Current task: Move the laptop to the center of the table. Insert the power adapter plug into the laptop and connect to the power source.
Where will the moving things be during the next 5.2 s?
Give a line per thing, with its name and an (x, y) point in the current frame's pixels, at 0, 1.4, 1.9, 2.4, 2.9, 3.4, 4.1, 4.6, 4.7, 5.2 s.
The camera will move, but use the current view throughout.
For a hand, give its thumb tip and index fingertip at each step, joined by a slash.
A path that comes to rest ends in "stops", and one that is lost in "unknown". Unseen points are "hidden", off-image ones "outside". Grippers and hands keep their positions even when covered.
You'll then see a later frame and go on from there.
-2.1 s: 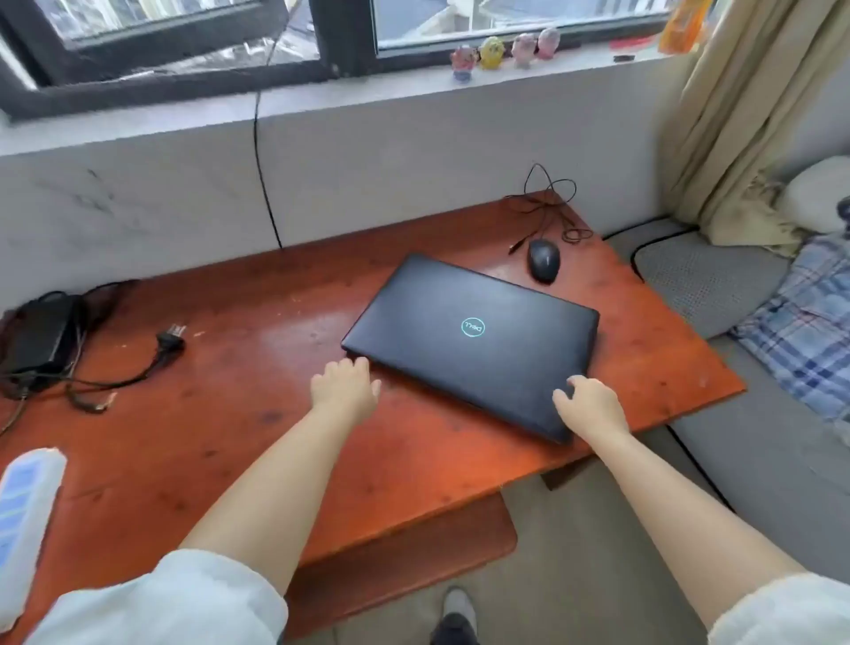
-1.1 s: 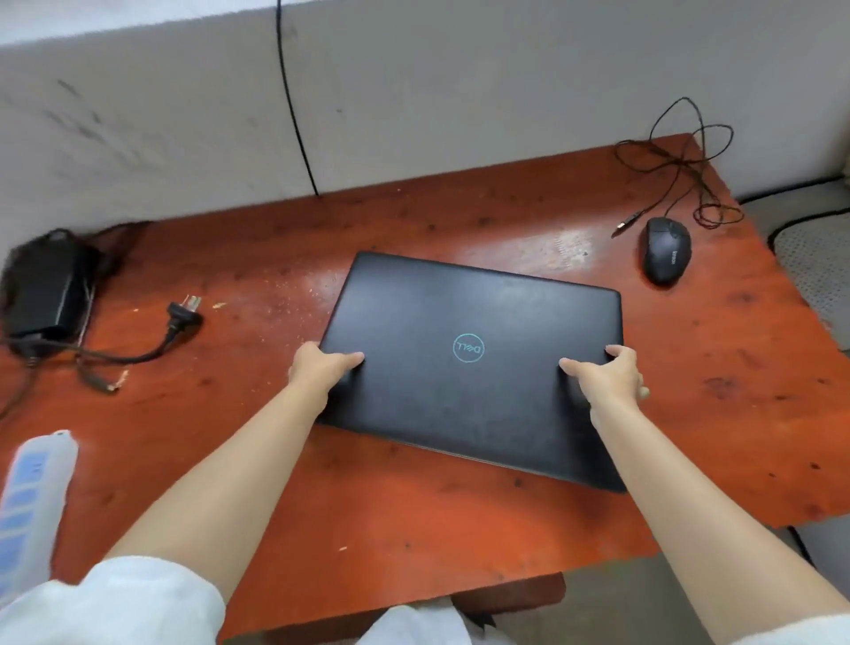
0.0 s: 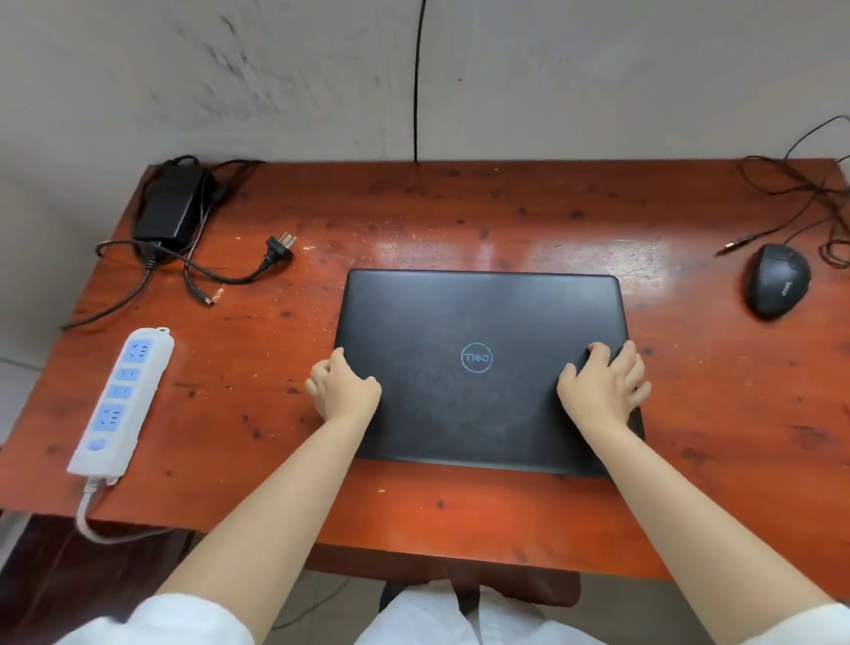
power adapter cable with barrel connector: (199, 294) (199, 294) (198, 295) (298, 280) (326, 304) (336, 293) (343, 293) (343, 293) (343, 294) (322, 289)
black three-pin power plug with cord: (278, 251) (267, 263) (255, 353) stops
left hand: (363, 375)/(332, 349) (128, 309)/(138, 285) (167, 276)/(183, 258) (268, 269)/(273, 268) (301, 303)/(303, 309) (300, 304)/(313, 302) (326, 287)/(335, 283) (302, 315)/(318, 303) (303, 314)/(317, 304) (264, 345)/(273, 310)
right hand: (572, 370)/(592, 353) (261, 263)/(267, 257) (238, 368)/(252, 348) (368, 331)/(412, 313) (370, 334)/(411, 330) (372, 339)/(407, 337) (376, 342)/(408, 341) (378, 340)/(411, 339) (377, 341)/(411, 339) (356, 331)/(405, 316)

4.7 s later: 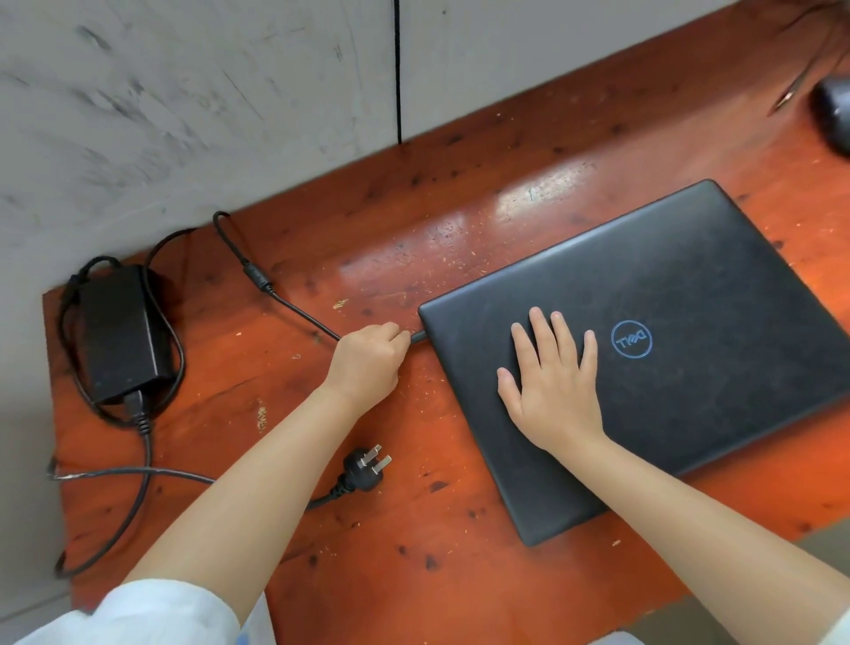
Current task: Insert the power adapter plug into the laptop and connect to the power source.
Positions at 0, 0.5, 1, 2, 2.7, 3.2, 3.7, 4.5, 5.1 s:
black three-pin power plug with cord: (361, 469) (358, 467) (232, 498) (163, 567) (169, 558) (190, 550) (213, 551) (206, 551) (201, 551)
left hand: (378, 385)/(392, 365) (375, 452)/(351, 401) (221, 527)/(201, 486) (154, 567)/(122, 597) (147, 575)/(136, 576) (154, 566)/(147, 560) (146, 571)/(168, 550) (219, 542)/(219, 515) outside/(790, 270)
right hand: (505, 376)/(524, 351) (498, 381)/(515, 330) (401, 499)/(414, 468) (321, 554)/(338, 479) (334, 549)/(356, 502) (337, 549)/(360, 504) (337, 546)/(356, 500) (379, 520)/(368, 466) outside

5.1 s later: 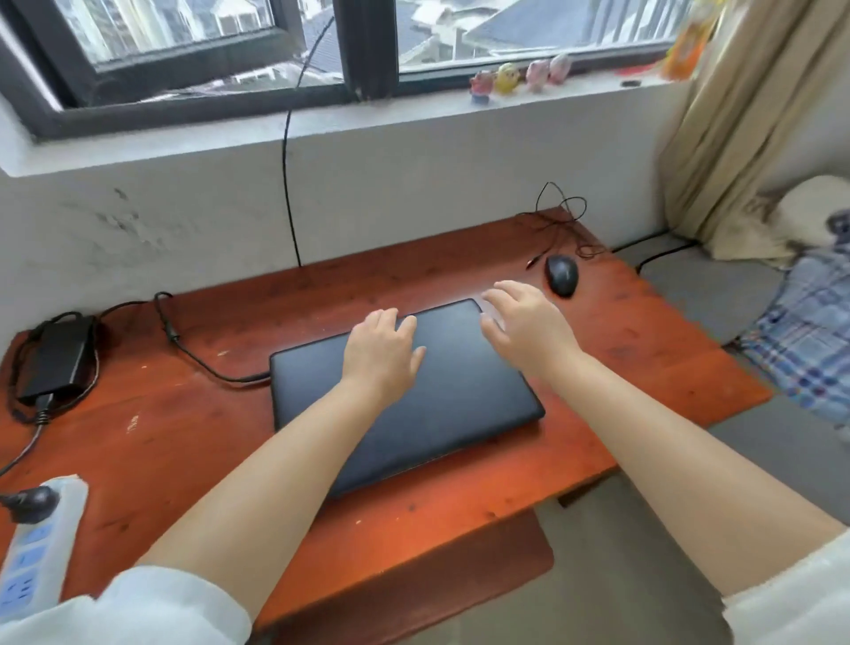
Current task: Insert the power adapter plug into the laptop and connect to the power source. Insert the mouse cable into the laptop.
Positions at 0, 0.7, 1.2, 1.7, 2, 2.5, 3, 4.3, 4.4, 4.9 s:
mouse cable with USB plug: (534, 261) (534, 261) (531, 261) (493, 297) (503, 307) (492, 320) (493, 320) (486, 326) (486, 326) (493, 321)
left hand: (422, 342)/(406, 316) (525, 239)/(508, 227) (496, 293)/(475, 291) (481, 336)/(442, 350) (481, 336)/(441, 350) (476, 342)/(437, 353) (476, 342)/(437, 351) (471, 350)/(441, 359) (471, 349)/(440, 358) (471, 360)/(454, 364)
right hand: (481, 310)/(487, 295) (593, 231)/(595, 231) (538, 258)/(534, 257) (501, 289)/(493, 295) (509, 303)/(515, 315) (498, 311)/(498, 324) (497, 314)/(493, 320) (490, 336)/(491, 332) (490, 334)/(491, 330) (547, 273)/(557, 258)

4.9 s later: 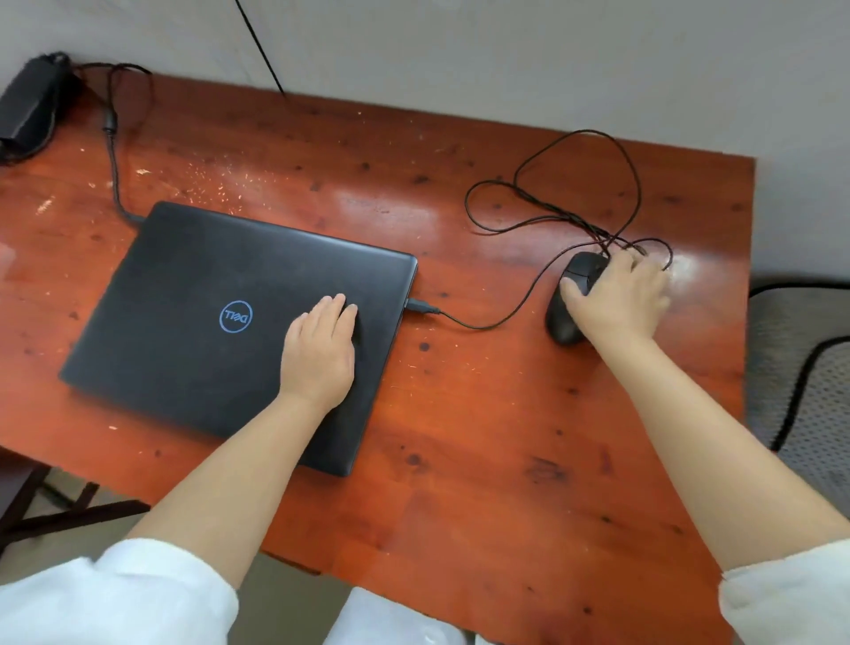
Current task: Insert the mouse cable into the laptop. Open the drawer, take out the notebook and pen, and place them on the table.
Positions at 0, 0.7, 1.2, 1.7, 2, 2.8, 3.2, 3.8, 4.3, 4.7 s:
black wired mouse: (576, 298) (447, 404) (437, 436) stops
wooden drawer: hidden hidden hidden hidden (190, 532) (236, 504) (231, 510) (211, 536) (207, 554) (201, 565)
left hand: (340, 345)/(336, 331) (299, 410)/(301, 397) (129, 517)/(150, 491) (75, 595)/(89, 549) (135, 547)/(138, 512) (177, 492)/(135, 457) (178, 493)/(134, 457) (157, 500)/(108, 473) (148, 519)/(108, 481) (156, 548)/(156, 525)
right hand: (571, 282)/(620, 264) (416, 408)/(454, 374) (186, 538)/(216, 509) outside (236, 591)/(263, 576) (280, 527)/(332, 540) (271, 534)/(332, 552) (261, 565)/(304, 579) (263, 580)/(311, 587) (237, 573)/(257, 570)

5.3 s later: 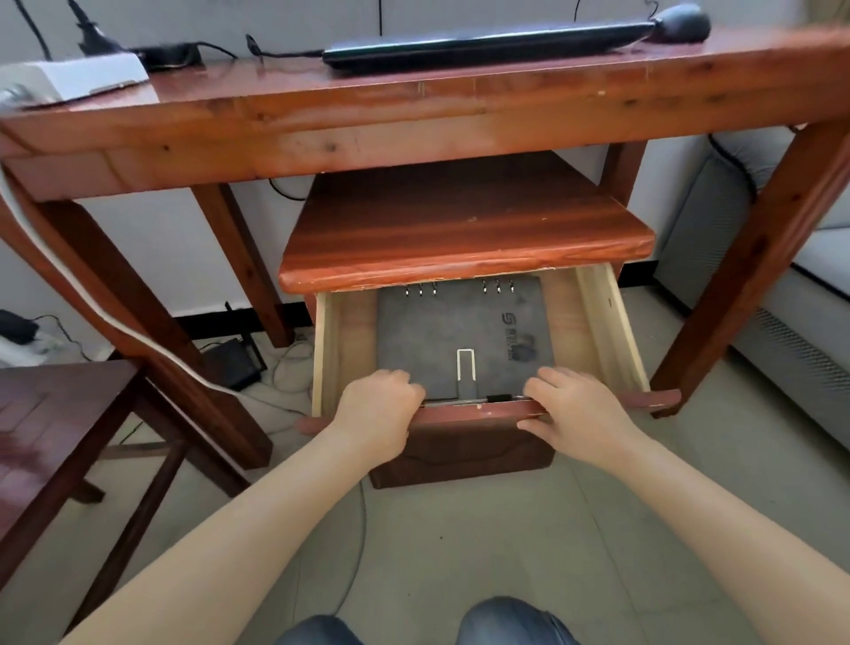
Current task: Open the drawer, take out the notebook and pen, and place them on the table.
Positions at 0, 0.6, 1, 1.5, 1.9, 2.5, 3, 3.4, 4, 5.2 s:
wooden drawer: (481, 399) (473, 390) (473, 390) (473, 390) (473, 390) (473, 390) (473, 390) (475, 387) (482, 351) (372, 8)
gray ring-bound notebook: (462, 339) (445, 323) (450, 329) (460, 336) (474, 336) (445, 298) (417, 247) (411, 228) (416, 219) hidden
pen with black grip: (481, 399) (478, 402) (498, 340) (526, 313) (549, 314) (597, 296) (595, 323) (503, 382) (455, 347) outside
left hand: (407, 417)/(407, 397) (398, 389)/(395, 337) (402, 386)/(392, 337) (410, 382)/(387, 346) (439, 393)/(420, 320) (409, 314)/(384, 307) (351, 277)/(353, 269) (351, 322)/(359, 279) (383, 263)/(391, 220) outside
right hand: (521, 448)/(533, 410) (513, 397)/(511, 397) (500, 353)/(530, 362) (513, 356)/(536, 348) (532, 356)/(542, 352) (594, 316)/(595, 352) (577, 325)/(579, 347) (508, 393)/(556, 418) (479, 354)/(502, 360) outside

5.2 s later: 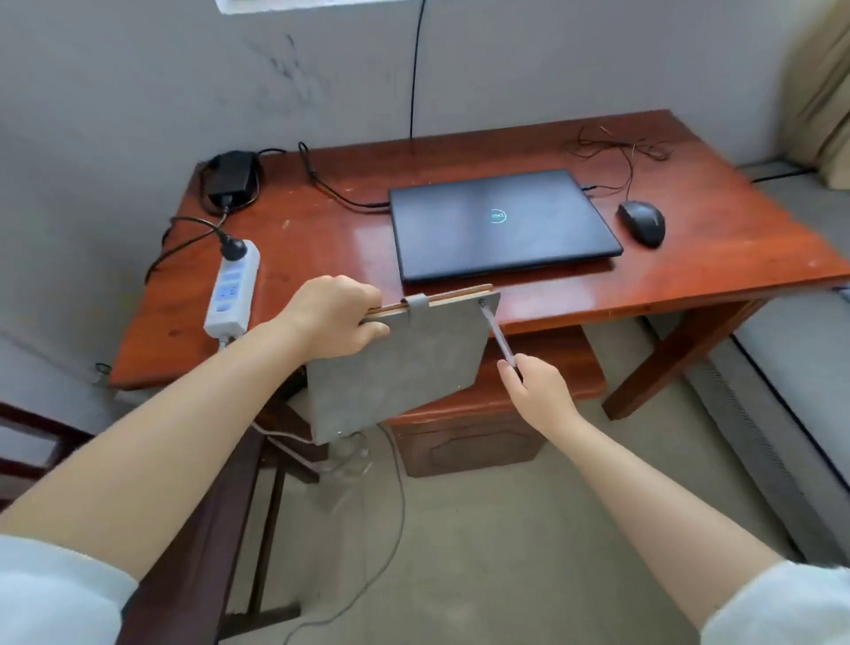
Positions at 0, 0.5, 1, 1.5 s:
gray ring-bound notebook: (398, 362) (279, 168) (319, 258) (315, 263)
pen with black grip: (501, 340) (403, 198) (426, 194) (390, 250)
left hand: (385, 318)/(365, 310) (262, 215)/(247, 193) (365, 273)/(340, 239) (359, 260)/(340, 252)
right hand: (502, 358)/(517, 388) (422, 221)/(430, 242) (443, 212)/(452, 216) (387, 263)/(396, 257)

